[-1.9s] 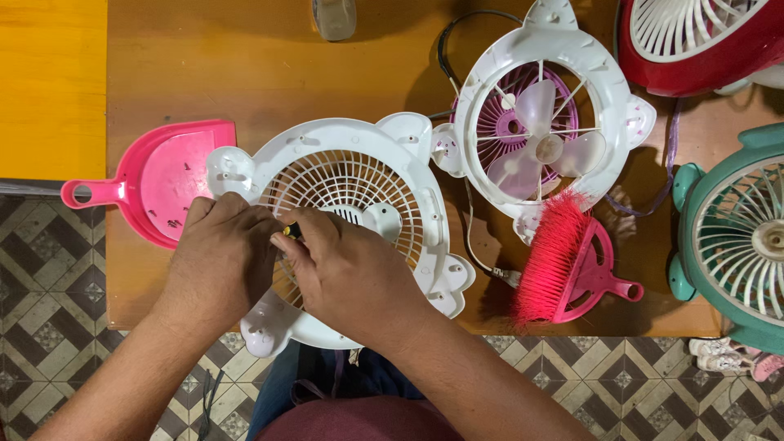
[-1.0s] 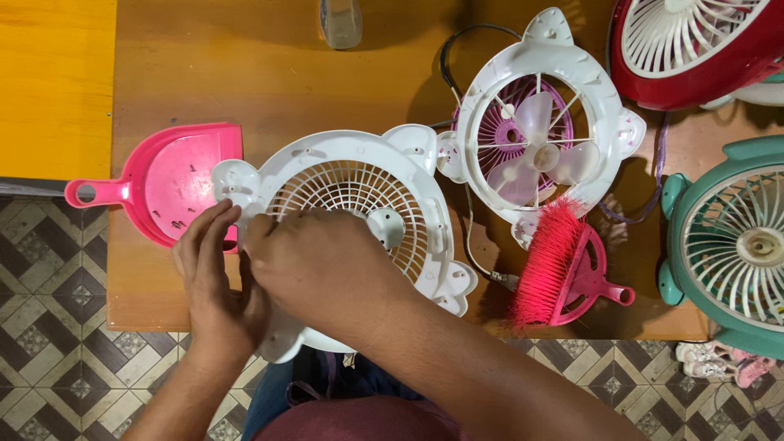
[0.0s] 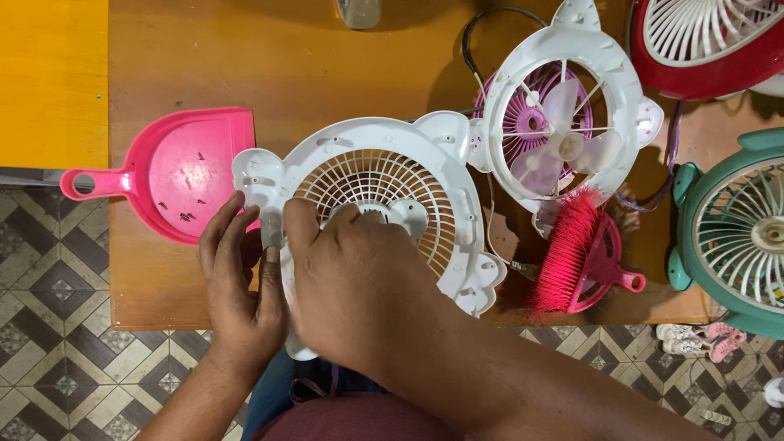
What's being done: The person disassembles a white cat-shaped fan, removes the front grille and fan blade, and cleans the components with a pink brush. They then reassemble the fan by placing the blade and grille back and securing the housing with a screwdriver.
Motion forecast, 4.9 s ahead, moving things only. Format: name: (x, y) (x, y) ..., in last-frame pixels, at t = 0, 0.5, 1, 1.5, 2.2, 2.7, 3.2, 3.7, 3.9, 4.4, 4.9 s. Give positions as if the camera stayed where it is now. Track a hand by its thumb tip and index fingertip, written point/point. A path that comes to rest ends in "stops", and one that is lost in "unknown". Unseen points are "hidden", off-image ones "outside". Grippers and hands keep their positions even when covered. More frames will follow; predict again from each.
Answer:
white cat-shaped fan housing with grille: (368, 229) (369, 231) (372, 229) (372, 231) (371, 231) (371, 230) (374, 230) (377, 235) (368, 240) stops
yellow and black screwdriver: hidden hidden hidden hidden hidden hidden hidden hidden (426, 240) (500, 251) (492, 249)
left hand: (270, 248)/(252, 206) (267, 253)/(255, 207) (276, 255)/(255, 205) (276, 257)/(259, 205) (275, 252)/(261, 206) (277, 250)/(259, 206) (276, 256)/(262, 207) (280, 256)/(265, 209) (288, 265)/(231, 209) (280, 270)/(280, 242) (281, 267)/(278, 238)
right hand: (317, 279)/(328, 242) (287, 263)/(323, 264) (303, 285)/(314, 248) (304, 270)/(318, 252) (304, 276)/(319, 257) (279, 262)/(318, 265) (282, 247)/(314, 239) (289, 244)/(328, 248) (405, 238)/(405, 222) (492, 260)/(496, 234) (485, 255)/(482, 243)

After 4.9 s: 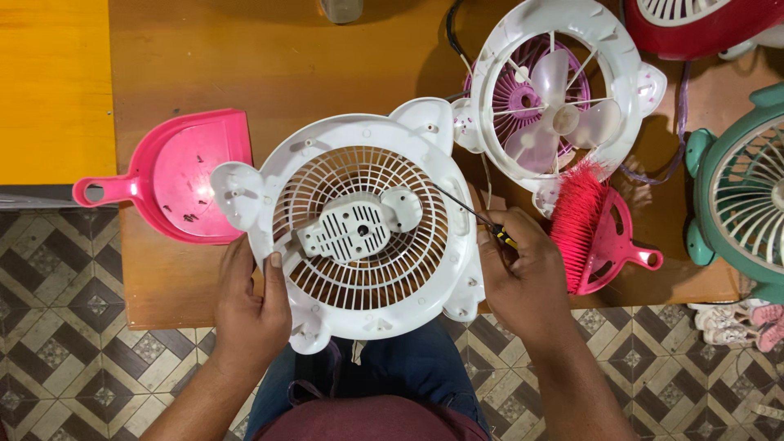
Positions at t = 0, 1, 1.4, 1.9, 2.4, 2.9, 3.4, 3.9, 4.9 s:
yellow and black screwdriver: (488, 224) (487, 225) (488, 230) (470, 236) (409, 309) (383, 302) (380, 304) (380, 309) (415, 309)
small dark screw: hidden hidden hidden hidden hidden (323, 233) (314, 232) (311, 235) (303, 258)
left hand: (276, 256)/(273, 229) (211, 223)/(214, 204) (183, 184)/(180, 162) (188, 169)/(187, 160) (275, 245)/(284, 244) (307, 238)/(314, 231) (301, 243)/(314, 233) (299, 248)/(318, 233) (290, 248)/(301, 253)
right hand: (480, 231)/(477, 219) (481, 240)/(489, 217) (478, 236)/(486, 218) (466, 249)/(472, 229) (398, 308)/(398, 298) (383, 324)/(384, 311) (383, 326)/(385, 317) (381, 328)/(381, 316) (404, 316)/(397, 307)

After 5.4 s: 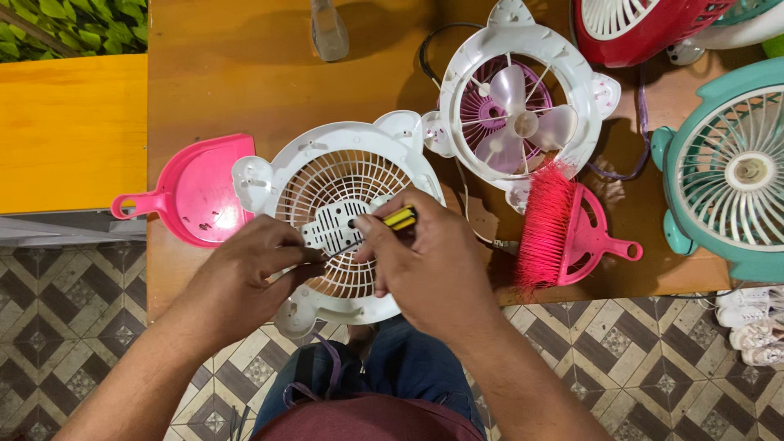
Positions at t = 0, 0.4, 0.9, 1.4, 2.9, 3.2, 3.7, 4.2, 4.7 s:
yellow and black screwdriver: (382, 228) (367, 220) (327, 216) (309, 223) stops
left hand: (302, 274)/(314, 259) (305, 263)/(313, 250) (305, 254)/(310, 236) (295, 251)/(294, 253) (296, 241)/(309, 225) (296, 239)/(307, 217) (296, 238)/(306, 228) (293, 240)/(306, 226) (294, 240)/(309, 217)
right hand: (361, 229)/(367, 231) (342, 214)/(355, 216) (307, 221)/(328, 214) (292, 227)/(316, 214) (296, 239)/(314, 224) stops

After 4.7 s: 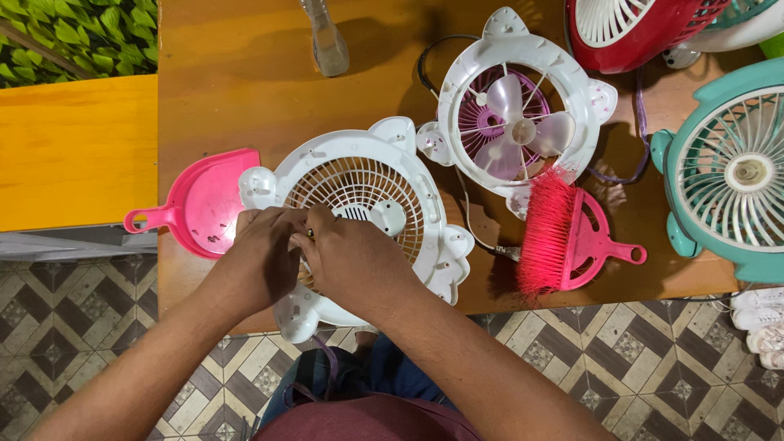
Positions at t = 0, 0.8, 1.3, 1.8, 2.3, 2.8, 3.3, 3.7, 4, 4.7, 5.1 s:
left hand: (296, 248)/(310, 225) (276, 267)/(288, 221) (285, 261)/(292, 222) (279, 262)/(250, 219) (279, 272)/(287, 252) stops
right hand: (297, 242)/(321, 229) (291, 249)/(310, 232) (286, 263)/(307, 246) (329, 264)/(321, 243) (336, 273)/(318, 253) (346, 300)/(342, 286) (327, 285)/(332, 270) (329, 295)/(335, 282) (321, 288)/(327, 271) (307, 293)/(331, 290) (302, 278)/(321, 266)

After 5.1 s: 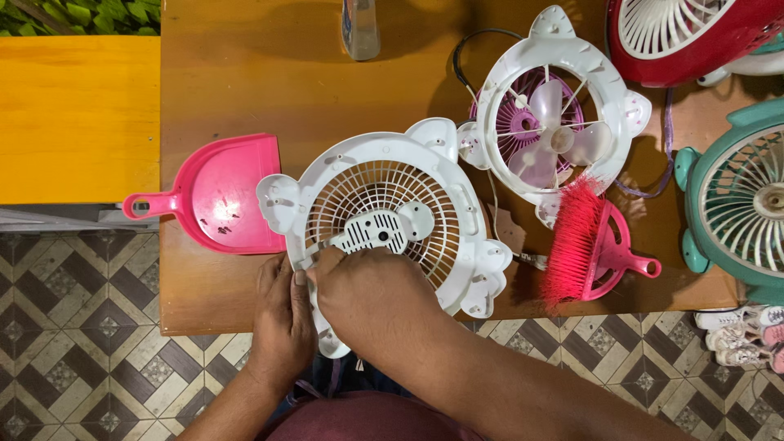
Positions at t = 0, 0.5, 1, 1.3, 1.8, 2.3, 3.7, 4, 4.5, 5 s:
yellow and black screwdriver: hidden hidden hidden hidden (400, 268) (545, 224) hidden hidden hidden hidden
translucent three-blade fan propeller: (561, 141) (561, 141) (561, 141) (561, 141) (561, 141) (561, 141) (384, 234) (336, 237) (344, 236) (307, 186)
pink hand brush: (590, 245) (590, 245) (590, 245) (590, 245) (590, 245) (590, 245) (590, 245) (557, 258) (692, 202) (531, 128)
left hand: (299, 275)/(307, 254) (297, 273)/(302, 251) (299, 271)/(305, 253) (302, 276)/(301, 257) (300, 272)/(310, 262) (301, 252)/(296, 240) (399, 250)/(416, 224) (334, 258)/(354, 233) (353, 251)/(363, 224) (310, 224)/(325, 197)
right hand: (324, 286)/(345, 275) (348, 290)/(350, 264) (322, 285)/(339, 288) (325, 283)/(344, 290) (390, 269)/(405, 308) (544, 244)/(558, 244) (579, 219)/(603, 197) (579, 291)/(611, 250) (744, 285)/(732, 267) (615, 269)/(615, 241)

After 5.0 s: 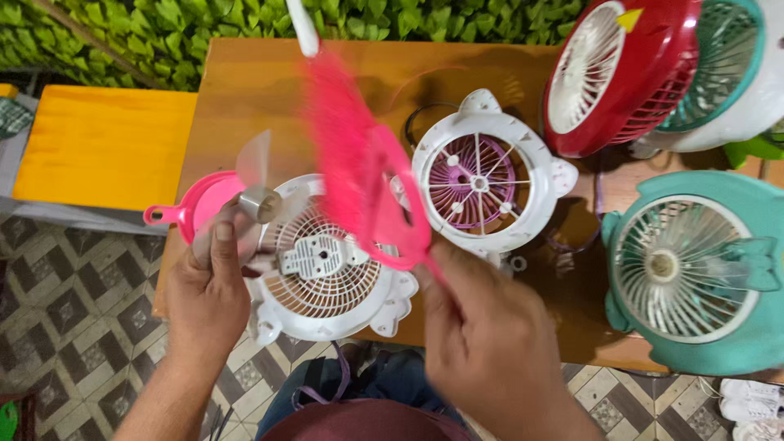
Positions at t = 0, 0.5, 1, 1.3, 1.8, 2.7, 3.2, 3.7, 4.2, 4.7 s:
translucent three-blade fan propeller: (257, 205) (245, 200) (294, 222) (319, 230) (298, 250) (313, 239) (304, 244) (302, 247) (308, 253) (312, 263)
pink hand brush: (368, 172) (323, 224) (402, 198) (387, 246) (355, 264) (364, 264) (372, 266) (363, 277) (368, 256) (356, 282)
left hand: (224, 228)/(252, 212) (251, 228)/(248, 182) (282, 252)/(293, 220) (314, 277)/(334, 246) (281, 261)/(275, 215) (280, 252)/(295, 228) (266, 254)/(280, 236) (260, 248)/(283, 235) (293, 270)/(299, 251) (308, 273)/(314, 264)
right hand: (420, 286)/(417, 262) (391, 302)/(388, 283) (497, 294)/(501, 257) (495, 213)/(477, 212) (380, 262)/(376, 209) (371, 273)/(354, 202) (391, 246)/(370, 197) (383, 270)/(362, 213) (378, 270)/(370, 264) (368, 289)/(364, 290)

